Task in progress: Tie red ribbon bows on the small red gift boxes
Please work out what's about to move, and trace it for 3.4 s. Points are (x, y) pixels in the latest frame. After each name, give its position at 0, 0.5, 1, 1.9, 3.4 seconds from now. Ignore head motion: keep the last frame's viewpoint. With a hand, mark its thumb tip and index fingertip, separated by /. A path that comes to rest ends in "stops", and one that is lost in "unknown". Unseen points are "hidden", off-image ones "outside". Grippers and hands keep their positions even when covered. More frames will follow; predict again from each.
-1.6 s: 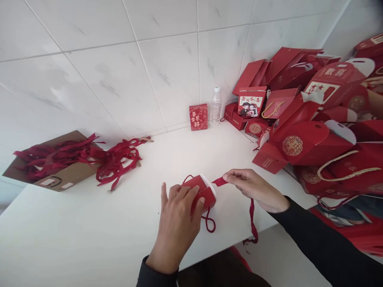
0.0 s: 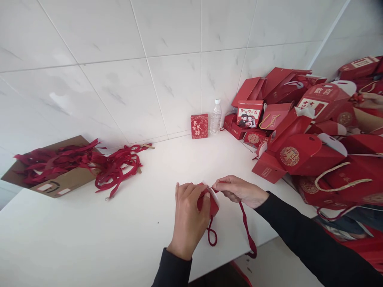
small red gift box with cord handles: (209, 203) (203, 203) (208, 203) (191, 203) (203, 210)
red satin ribbon: (245, 218) (236, 221) (239, 220) (224, 227) (226, 221)
left hand: (203, 196)/(210, 190) (199, 190)/(202, 190) (203, 191)/(207, 191) (193, 201)/(179, 193) (189, 210)/(183, 203)
right hand: (209, 187)/(218, 193) (205, 189)/(214, 194) (205, 188)/(214, 194) (191, 190)/(191, 191) (192, 196)/(201, 203)

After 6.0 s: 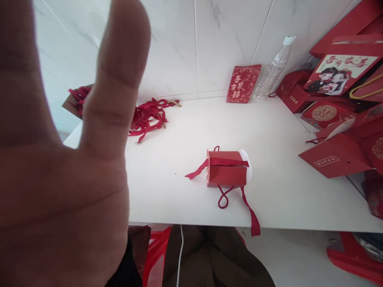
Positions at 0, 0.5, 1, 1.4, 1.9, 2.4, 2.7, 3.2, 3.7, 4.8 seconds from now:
small red gift box with cord handles: (227, 169) (227, 169) (227, 169) (224, 172) (222, 175) (225, 175) (228, 173) (236, 182) stops
red satin ribbon: (230, 163) (230, 163) (230, 163) (223, 167) (223, 173) (222, 172) (204, 169) (209, 144) (230, 162) (234, 166)

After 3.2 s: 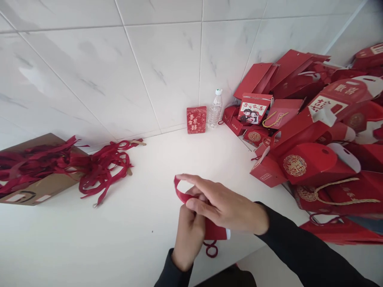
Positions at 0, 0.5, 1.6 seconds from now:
red satin ribbon: (182, 195) (205, 204) (209, 206)
left hand: (210, 199)/(211, 213) (199, 194)/(208, 198) (200, 211)/(203, 208)
right hand: (193, 198)/(179, 181) (219, 204)/(219, 216) (226, 194)/(225, 201)

